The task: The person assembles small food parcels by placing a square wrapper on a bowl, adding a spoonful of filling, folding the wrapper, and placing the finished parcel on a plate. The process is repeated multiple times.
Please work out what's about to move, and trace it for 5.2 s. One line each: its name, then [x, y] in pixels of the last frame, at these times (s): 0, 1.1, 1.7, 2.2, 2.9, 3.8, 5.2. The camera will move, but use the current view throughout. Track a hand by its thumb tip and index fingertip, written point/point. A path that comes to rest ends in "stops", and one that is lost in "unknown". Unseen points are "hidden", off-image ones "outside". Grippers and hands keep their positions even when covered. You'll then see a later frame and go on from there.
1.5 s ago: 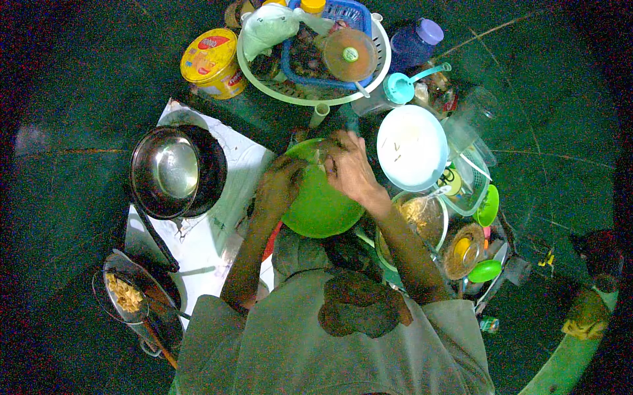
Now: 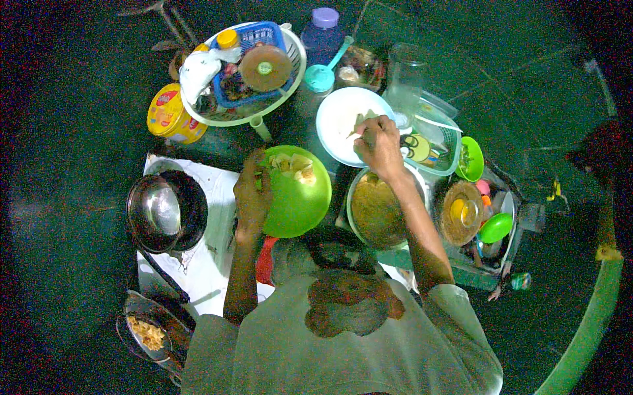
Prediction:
square pale yellow wonton wrapper: [362, 125] [441, 206] [454, 206] [460, 210] [447, 201] [464, 213] [460, 209]
left hand: [268, 172]/[262, 151] [432, 215]/[438, 197] [451, 206]/[453, 197] [458, 211]/[462, 203] [444, 202]/[448, 193] [462, 215]/[468, 204] [455, 186]/[460, 198]
right hand: [360, 141]/[362, 130] [459, 208]/[454, 211] [496, 235]/[479, 216] [475, 218]/[477, 214] [464, 207]/[465, 204] [499, 229]/[505, 203] [478, 233]/[461, 213]

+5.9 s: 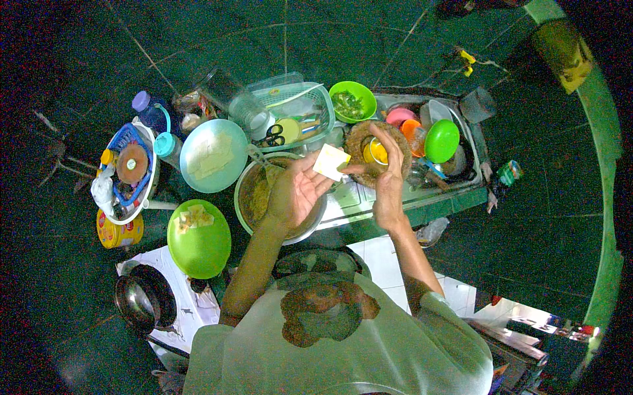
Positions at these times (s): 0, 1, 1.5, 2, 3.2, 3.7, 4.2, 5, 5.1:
square pale yellow wonton wrapper: [331, 162] [302, 180] [285, 200] [278, 204] [228, 210] [232, 212] [236, 213] [229, 210] [231, 210]
metal spoon: hidden hidden hidden hidden [310, 192] [309, 191] [314, 203] [296, 207] [296, 209]
left hand: [305, 153]/[326, 151] [280, 181]/[295, 169] [261, 196]/[284, 177] [262, 208]/[272, 179] [207, 212]/[221, 198] [210, 215]/[224, 201] [210, 219]/[227, 204] [201, 221]/[220, 203] [202, 221]/[220, 203]
right hand: [380, 172]/[352, 157] [346, 188]/[318, 173] [298, 197]/[286, 186] [291, 208]/[291, 175] [333, 197]/[324, 190] [325, 183]/[322, 168] [325, 196]/[322, 186] [312, 209]/[307, 206] [313, 211]/[307, 209]

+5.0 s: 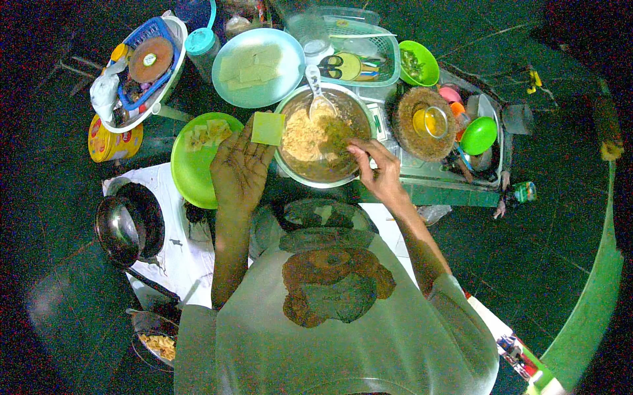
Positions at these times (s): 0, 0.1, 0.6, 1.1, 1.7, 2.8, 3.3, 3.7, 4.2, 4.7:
square pale yellow wonton wrapper: [267, 128] [269, 129] [272, 125] [272, 132] [273, 136] [312, 140] [313, 141] [308, 133] [279, 125] [285, 127]
metal spoon: [339, 144] [340, 146] [341, 159] [343, 156] [341, 152] [349, 126] [342, 138] [349, 128] [349, 145] [339, 157]
left hand: [231, 134]/[255, 119] [231, 134]/[255, 120] [232, 132]/[258, 116] [239, 133]/[260, 120] [240, 139]/[262, 127] [292, 145]/[303, 130] [285, 140]/[300, 132] [280, 127]/[298, 115] [255, 128]/[269, 116] [263, 133]/[276, 116]
right hand: [357, 151]/[352, 146] [357, 153]/[352, 149] [359, 170]/[351, 164] [362, 161]/[356, 160] [354, 152]/[352, 146] [391, 119]/[385, 111] [374, 142]/[373, 138] [386, 134]/[383, 123] [366, 134]/[368, 123] [335, 115]/[327, 100]

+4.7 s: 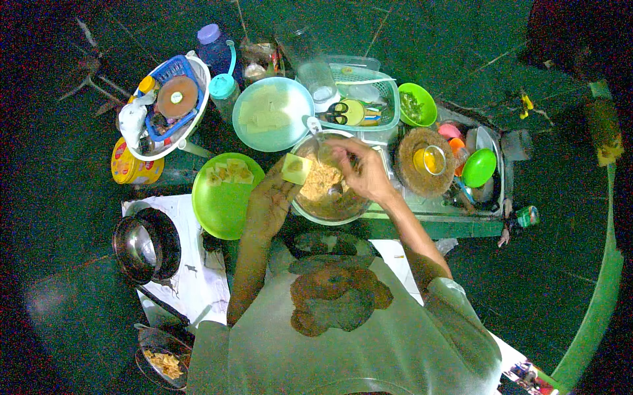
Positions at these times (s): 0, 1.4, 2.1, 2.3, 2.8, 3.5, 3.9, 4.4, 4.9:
square pale yellow wonton wrapper: [296, 169] [327, 175] [331, 175] [333, 179] [333, 181] [329, 175] [336, 175] [334, 177] [320, 184]
left hand: [277, 174]/[288, 159] [325, 192]/[326, 156] [322, 186]/[326, 158] [321, 188]/[331, 162] [322, 186]/[333, 164] [319, 183]/[314, 171] [320, 185]/[320, 174] [321, 187]/[320, 175] [312, 191]/[311, 181]
right hand: [340, 158]/[333, 145] [336, 191]/[340, 166] [346, 190]/[349, 148] [346, 192]/[347, 147] [347, 185]/[342, 150] [343, 182]/[342, 158] [344, 183]/[342, 165] [340, 185]/[338, 171] [331, 188]/[327, 179]

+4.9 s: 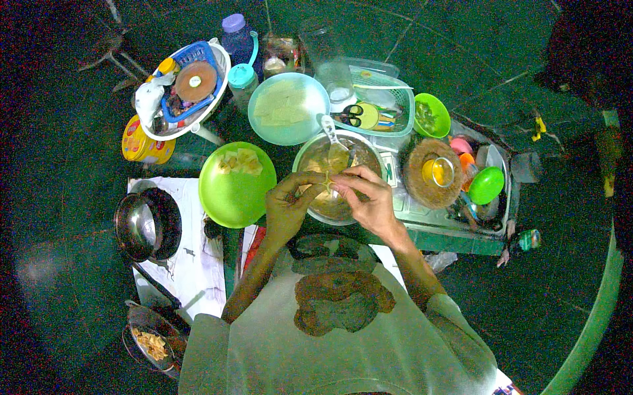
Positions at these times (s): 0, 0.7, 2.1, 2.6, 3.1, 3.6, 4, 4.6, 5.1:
square pale yellow wonton wrapper: [327, 183] [281, 189] hidden [217, 178] stops
metal spoon: [344, 195] [344, 195] [344, 195] [342, 176] [349, 170] [367, 169] [364, 170] [366, 171] [358, 189]
white plastic rice paddle: [333, 139] [333, 139] [333, 139] [333, 139] [335, 142] [339, 148] [339, 153] [335, 151] [328, 150]
left hand: [319, 189]/[319, 179] [281, 195]/[279, 187] [217, 192]/[212, 184] [226, 186]/[216, 174] [335, 134]/[332, 119] [334, 126]/[326, 122] [329, 128]/[321, 123] [323, 129]/[312, 127] [313, 130]/[302, 129]
right hand: [338, 188]/[335, 179] [303, 191]/[292, 184] [236, 184]/[230, 180] [345, 168]/[336, 155] [361, 177]/[355, 164] [391, 201]/[387, 185] [389, 204]/[384, 181] [387, 211]/[388, 186] [375, 209]/[377, 201]

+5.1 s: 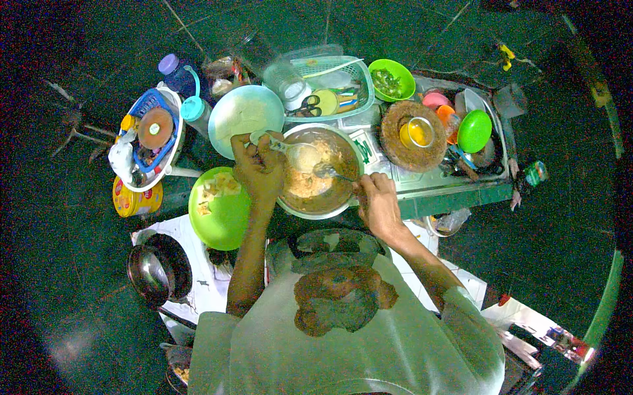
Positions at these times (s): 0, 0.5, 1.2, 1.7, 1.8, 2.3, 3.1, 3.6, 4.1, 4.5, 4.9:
metal spoon: [338, 176] [332, 181] [329, 175] [345, 176] [344, 176] [334, 176] [354, 181] hidden hidden hidden hidden
white plastic rice paddle: [288, 149] [288, 155] [284, 169] [292, 178] [292, 178] [284, 173] [269, 168] [313, 166] [450, 140] [468, 162] hidden
left hand: [269, 135]/[258, 138] [265, 147]/[253, 144] [239, 165]/[244, 175] [238, 177]/[243, 188] [238, 178]/[243, 189] [231, 178]/[238, 192] [220, 179]/[225, 186] [305, 167]/[290, 149] [429, 184]/[423, 143] [324, 107]/[365, 82] outside/[192, 294]
right hand: [360, 190]/[359, 182] [361, 203]/[358, 191] [352, 191]/[355, 189] [359, 188]/[362, 185] [357, 190]/[358, 186] [352, 196]/[355, 192] [356, 200]/[358, 180] [332, 187]/[340, 169] [458, 160]/[460, 152] [478, 163]/[478, 165] [459, 166]/[462, 163]

